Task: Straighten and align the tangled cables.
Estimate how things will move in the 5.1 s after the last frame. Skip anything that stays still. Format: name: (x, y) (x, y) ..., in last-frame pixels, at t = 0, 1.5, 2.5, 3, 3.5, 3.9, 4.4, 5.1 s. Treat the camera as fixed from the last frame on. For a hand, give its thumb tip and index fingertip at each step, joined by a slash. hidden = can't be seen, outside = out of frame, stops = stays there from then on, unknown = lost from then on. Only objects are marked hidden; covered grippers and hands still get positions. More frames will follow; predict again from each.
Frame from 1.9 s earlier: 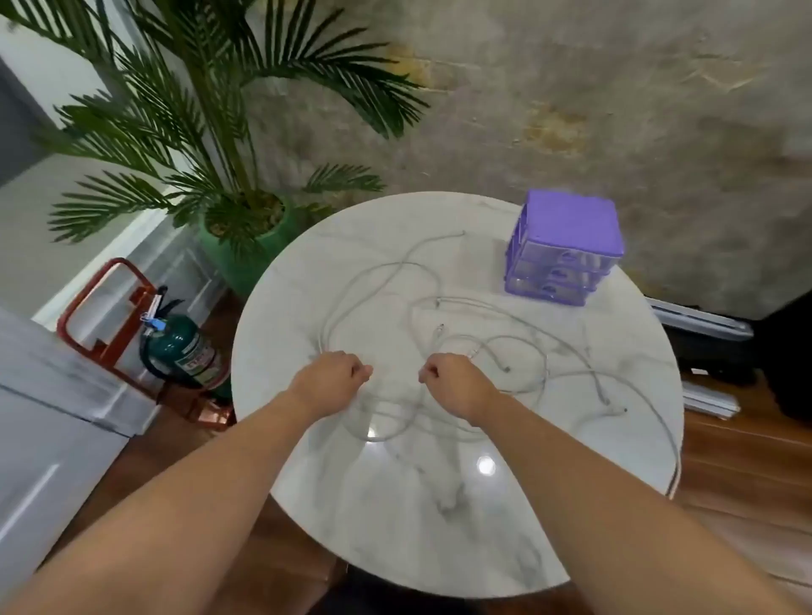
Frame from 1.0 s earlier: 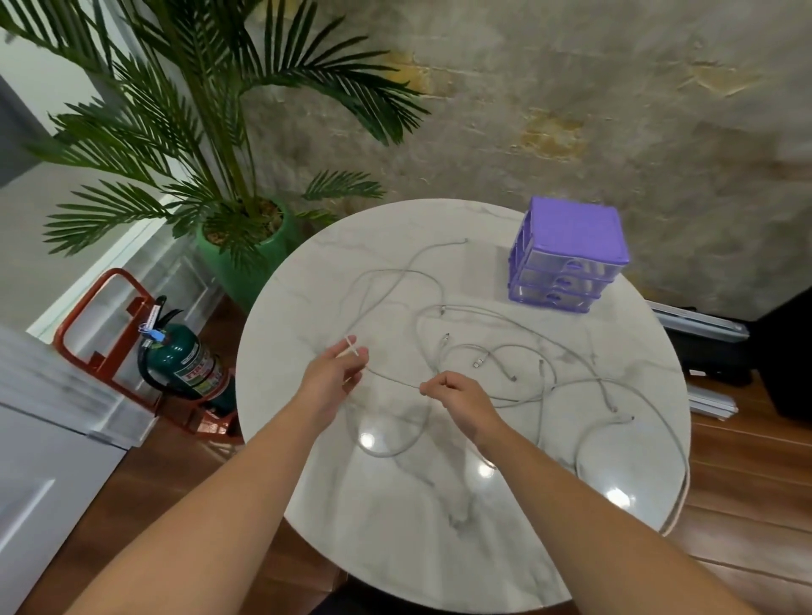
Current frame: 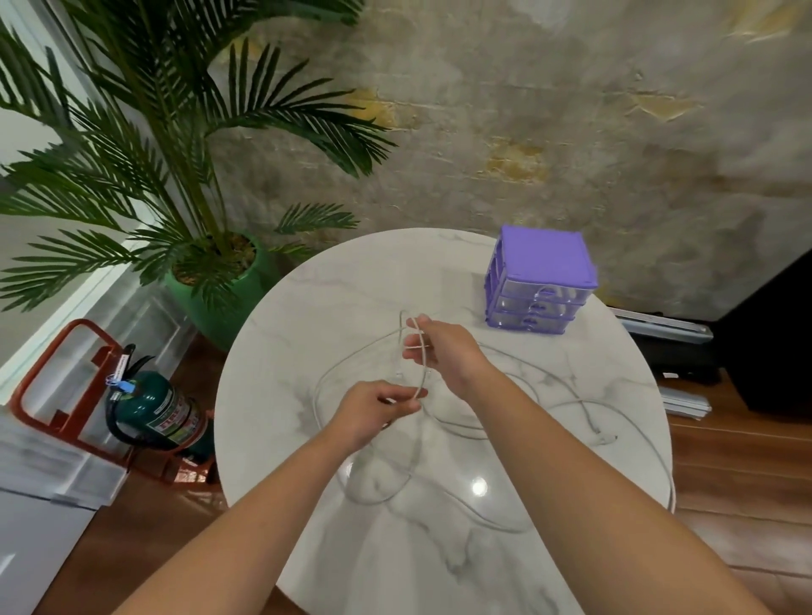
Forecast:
white cable: (420, 387) (443, 355) (452, 351) (490, 359) (613, 295) (657, 333) (643, 420) (590, 480)
left hand: (421, 402)/(426, 393) (313, 277)/(327, 269) (392, 306)/(397, 332) (356, 317)/(371, 337) (441, 316)/(452, 332) (501, 330)/(506, 349) (548, 358)/(551, 377) (511, 325)/(532, 357)
right hand: (419, 317)/(407, 327) (473, 378)/(463, 383) (466, 363)/(464, 385) (557, 429)/(558, 447) (681, 365)/(655, 359) (707, 425)/(708, 436) (690, 432)/(672, 393) (617, 420)/(588, 414)

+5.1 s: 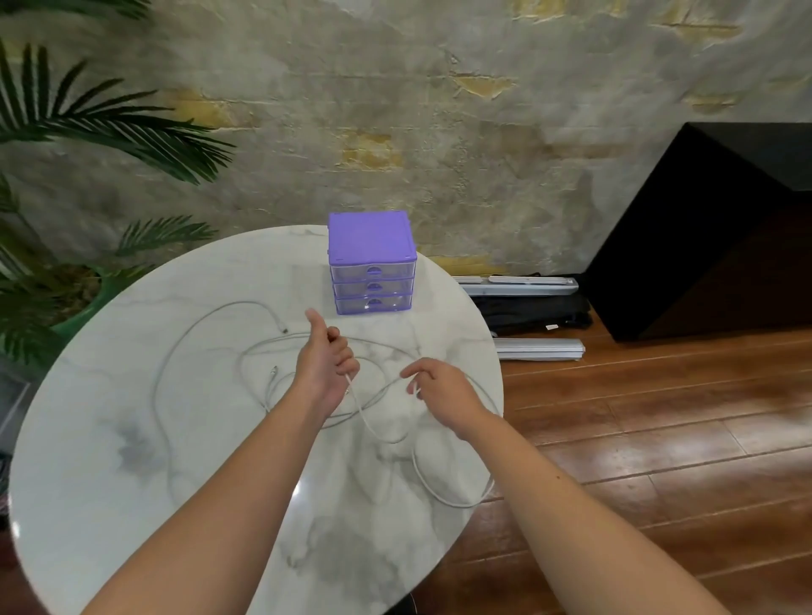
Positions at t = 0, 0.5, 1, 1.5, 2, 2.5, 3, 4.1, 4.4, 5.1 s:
white cable: (393, 441) (390, 392) (361, 434) (362, 461) (345, 463) (337, 452) (295, 395) (303, 412) (312, 407) (342, 371)
white cable: (476, 383) (476, 383) (476, 383) (451, 368) (453, 371) (442, 369) (434, 366) (360, 408) (337, 393) (357, 374)
left hand: (312, 310)/(334, 337) (248, 330)/(258, 334) (213, 356)/(224, 363) (245, 358)/(255, 357) (251, 352)/(275, 347) (256, 349)/(277, 348) (233, 342)/(241, 338) (141, 358)/(152, 365) (276, 351)/(279, 359) (277, 358)/(282, 371)
right hand: (423, 379)/(399, 379) (408, 377)/(435, 413) (420, 433)/(435, 446) (419, 464)/(425, 460) (370, 397)/(354, 392) (336, 406)/(318, 400) (307, 399)/(322, 414) (387, 396)/(388, 429) (346, 376)/(346, 399) (381, 401)/(381, 396)

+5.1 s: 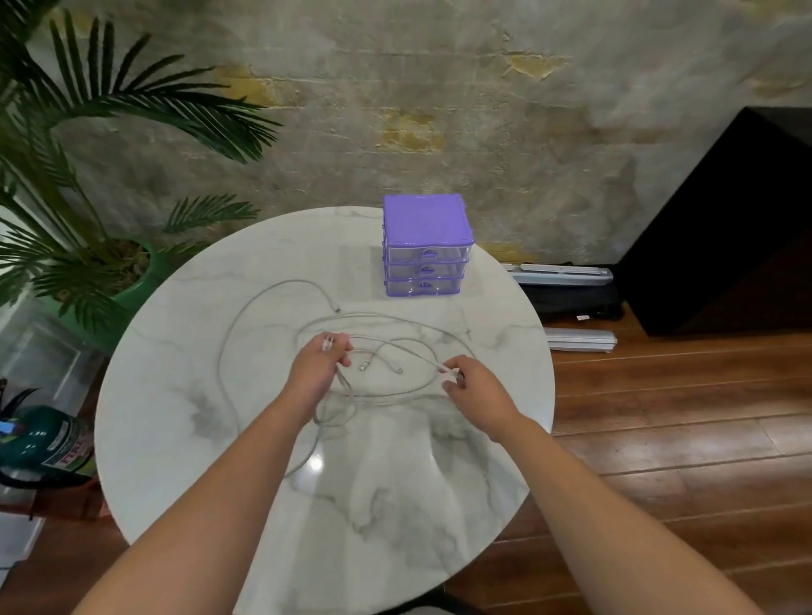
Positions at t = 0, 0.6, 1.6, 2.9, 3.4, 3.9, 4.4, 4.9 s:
white cable: (406, 350) (399, 339) (404, 320) (356, 312) (431, 326) (416, 320) (378, 375) (380, 363)
white cable: (412, 355) (405, 351) (410, 327) (362, 317) (437, 328) (418, 322) (384, 377) (386, 365)
left hand: (345, 335)/(351, 348) (293, 342)/(304, 352) (284, 336)/(295, 343) (329, 306)/(326, 322) (380, 315)/(380, 331) (394, 310)/(407, 322) (276, 303)/(280, 321) (233, 322)/(253, 328)
right hand: (443, 382)/(442, 377) (474, 353)/(478, 379) (499, 361)/(490, 366) (355, 322)/(356, 297) (489, 312)/(493, 346) (433, 308)/(438, 338) (409, 344)/(417, 361) (422, 344)/(439, 382)

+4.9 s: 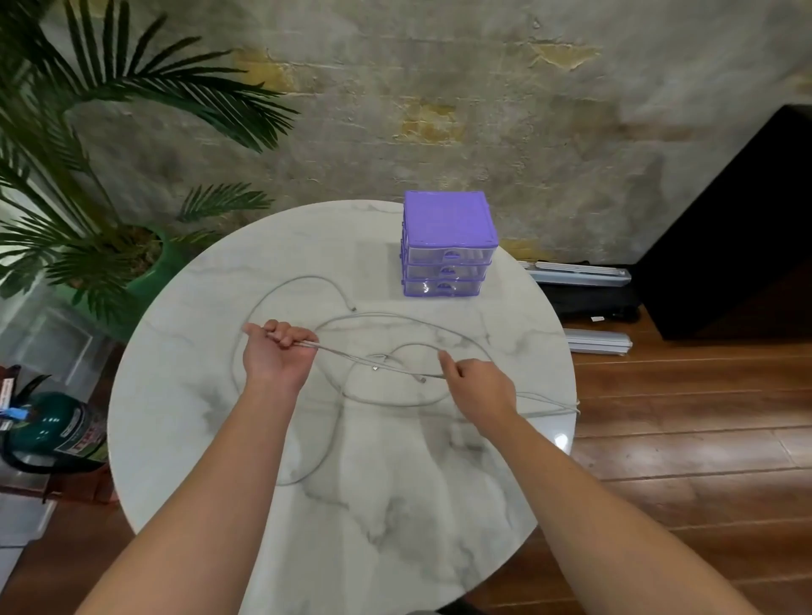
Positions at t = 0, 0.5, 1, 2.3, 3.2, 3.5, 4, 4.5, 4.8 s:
white cable: (400, 370) (405, 398) (364, 407) (364, 416) (368, 416) (369, 413) (363, 406) (330, 349) (333, 359)
white cable: (406, 373) (409, 400) (367, 411) (367, 418) (371, 419) (372, 416) (366, 409) (334, 352) (338, 362)
white cable: (232, 370) (232, 370) (232, 370) (284, 403) (321, 417) (324, 423) (325, 424) (325, 339) (332, 344)
left hand: (249, 322)/(270, 330) (224, 336)/(253, 346) (222, 349)/(221, 361) (231, 335)/(256, 331) (250, 326)/(276, 312) (244, 319)/(272, 307) (246, 311)/(266, 303) (215, 315)/(236, 320) (207, 315)/(228, 318)
right hand: (444, 351)/(460, 393) (473, 384)/(486, 422) (397, 395)/(405, 406) (385, 309)/(370, 309) (334, 353)/(326, 353) (327, 353)/(320, 351) (326, 355)/(331, 362) (347, 326)/(392, 356) (367, 344)/(408, 360)

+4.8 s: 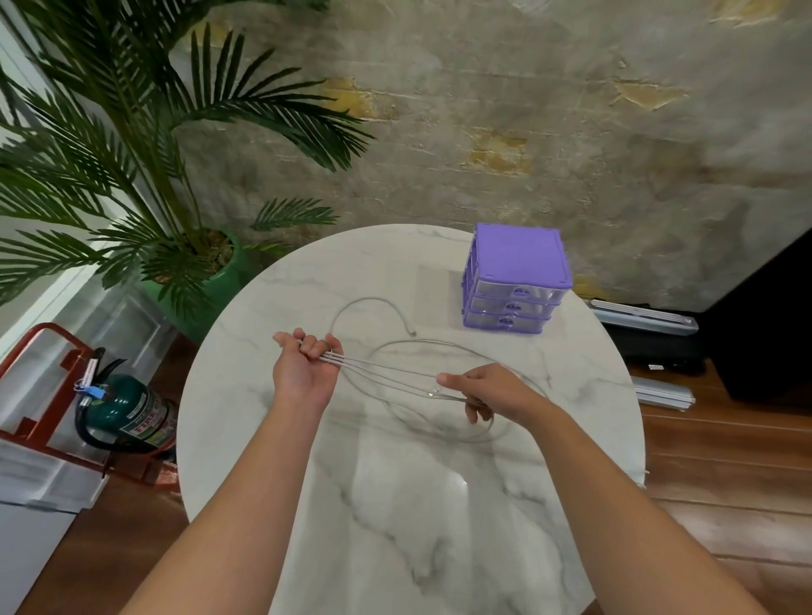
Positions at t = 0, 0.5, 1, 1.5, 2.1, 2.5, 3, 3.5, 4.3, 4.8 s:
white cable: (400, 387) (416, 405) (425, 404) (420, 395) (423, 418) (445, 434) (495, 386) (505, 389) (499, 379) (499, 373)
white cable: (403, 391) (420, 409) (429, 407) (424, 398) (426, 421) (445, 436) (498, 388) (508, 392) (501, 384) (502, 377)
white cable: (400, 372) (417, 385) (433, 386) (434, 390) (433, 404) (457, 432) (512, 390) (526, 395) (521, 384) (522, 377)
left hand: (285, 329)/(304, 335) (276, 334)/(297, 337) (265, 335)/(285, 338) (250, 342)/(278, 345) (376, 322)/(380, 341) (479, 394)/(465, 407) (464, 370)/(460, 385) (437, 368)/(437, 380) (407, 362)/(408, 369) (392, 358)/(394, 366)
right hand: (435, 376)/(475, 398) (469, 400)/(484, 413) (481, 393)/(508, 416) (508, 384)/(542, 429) (487, 375)/(498, 406) (485, 374)/(497, 410) (520, 415)/(518, 427) (548, 410)/(561, 431) (591, 423)/(582, 427) (604, 437)/(586, 436)

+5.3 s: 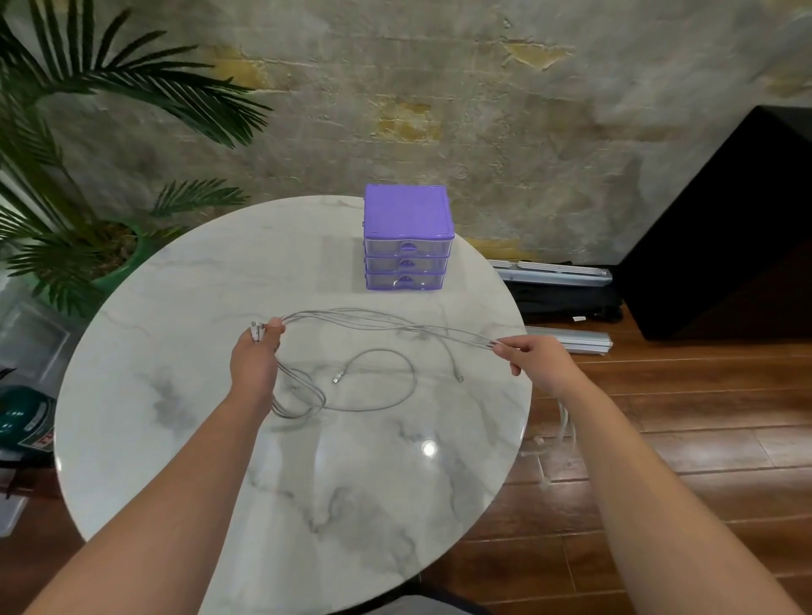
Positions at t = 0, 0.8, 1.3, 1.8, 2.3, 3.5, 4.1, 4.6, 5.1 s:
white cable: (387, 322) (366, 323) (413, 336) (419, 335) (361, 334) (314, 354) (320, 389) (311, 387) (313, 382)
white cable: (391, 325) (369, 325) (416, 338) (422, 338) (363, 336) (318, 358) (324, 393) (315, 390) (317, 386)
white cable: (391, 318) (369, 320) (416, 332) (422, 330) (360, 330) (318, 351) (324, 385) (315, 379) (313, 361)
white cable: (299, 398) (299, 398) (299, 398) (299, 398) (299, 398) (299, 398) (299, 398) (248, 339) (225, 343)
left hand: (275, 319)/(283, 329) (349, 320)/(347, 331) (338, 317)/(339, 332) (366, 315)/(364, 330) (333, 295)/(342, 314) (140, 300)/(160, 314) (166, 326)/(164, 347) (154, 308)/(172, 334) (172, 301)/(194, 304)
right hand: (494, 341)/(490, 344) (385, 314)/(383, 320) (491, 332)/(494, 372) (483, 340)/(480, 368) (389, 292)/(396, 328) (371, 334)/(385, 371) (394, 383)/(399, 375) (390, 372)/(389, 356) (333, 322)/(329, 332)

